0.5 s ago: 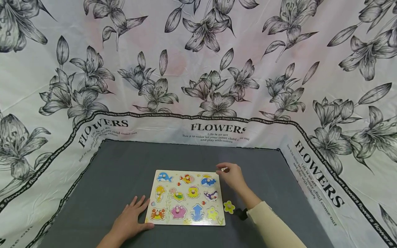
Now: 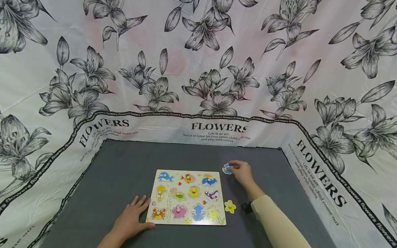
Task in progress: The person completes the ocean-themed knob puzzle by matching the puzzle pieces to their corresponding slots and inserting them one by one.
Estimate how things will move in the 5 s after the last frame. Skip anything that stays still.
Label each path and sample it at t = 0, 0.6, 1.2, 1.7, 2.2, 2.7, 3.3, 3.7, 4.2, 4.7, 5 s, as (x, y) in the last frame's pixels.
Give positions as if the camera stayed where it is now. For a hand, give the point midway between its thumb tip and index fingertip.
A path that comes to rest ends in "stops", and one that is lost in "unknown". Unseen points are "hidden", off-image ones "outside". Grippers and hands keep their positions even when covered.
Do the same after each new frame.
blue squid puzzle piece: (228, 169) (228, 168) (228, 168) (223, 168) (217, 172) (209, 177) (203, 191) (199, 203) (197, 211) stops
right hand: (231, 164) (231, 165) (231, 165) (227, 165) (219, 169) (212, 175) (205, 188) (201, 198) (199, 207) stops

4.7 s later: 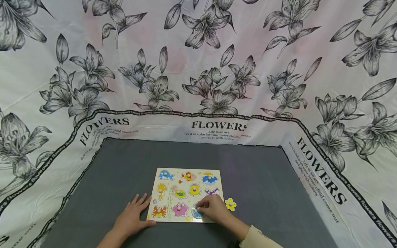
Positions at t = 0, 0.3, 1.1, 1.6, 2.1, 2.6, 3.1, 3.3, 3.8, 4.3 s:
yellow starfish puzzle piece: (230, 204) (230, 204) (230, 204) (229, 204) (229, 204) (229, 202) (222, 204) (218, 207) (213, 210) hidden
right hand: (200, 207) (200, 208) (215, 195) (231, 199) (232, 202) (232, 201) (224, 202) (219, 206) (215, 209) unknown

